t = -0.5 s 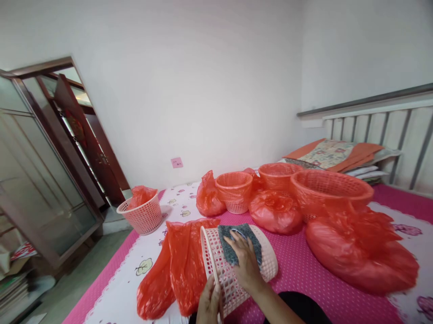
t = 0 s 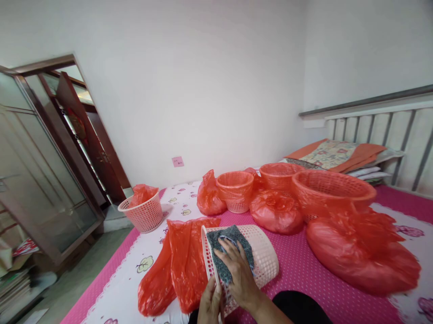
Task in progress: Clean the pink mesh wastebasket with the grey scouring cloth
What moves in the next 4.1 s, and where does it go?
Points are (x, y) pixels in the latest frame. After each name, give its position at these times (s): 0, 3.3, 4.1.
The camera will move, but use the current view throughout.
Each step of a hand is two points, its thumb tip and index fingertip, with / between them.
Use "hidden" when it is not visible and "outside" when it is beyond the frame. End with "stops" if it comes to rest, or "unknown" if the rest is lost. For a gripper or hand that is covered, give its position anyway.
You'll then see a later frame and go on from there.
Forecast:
grey scouring cloth: (230, 250) (253, 244) (232, 256)
right hand: (218, 274)/(211, 251) (253, 260)/(241, 236) (222, 279)/(214, 254)

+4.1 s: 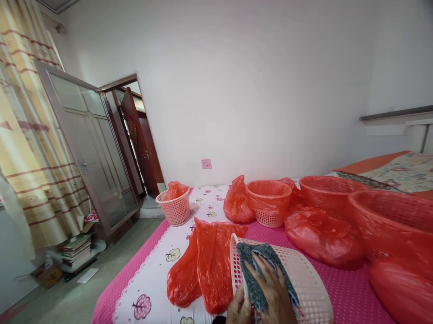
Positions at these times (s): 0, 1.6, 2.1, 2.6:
grey scouring cloth: (264, 270) (318, 290) (338, 296) (312, 277)
right hand: (251, 291)/(245, 262) (328, 306)/(315, 282) (342, 305)/(330, 276) (309, 293)/(295, 261)

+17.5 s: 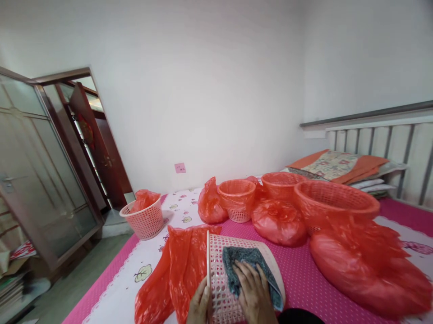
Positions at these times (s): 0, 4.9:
grey scouring cloth: (250, 271) (280, 282)
left hand: (209, 283)/(213, 276) (207, 270)/(203, 256)
right hand: (248, 285)/(233, 267) (279, 282)/(280, 270)

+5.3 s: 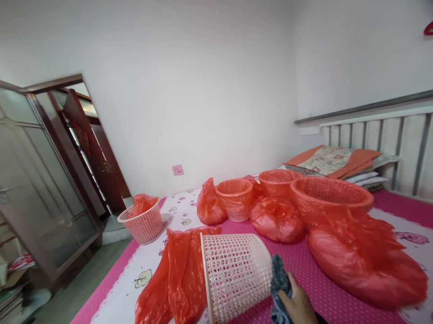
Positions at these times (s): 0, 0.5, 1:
grey scouring cloth: (280, 286) (281, 285) (269, 270)
right hand: (279, 286)/(278, 272) (280, 285)/(279, 272) (273, 263)/(269, 256)

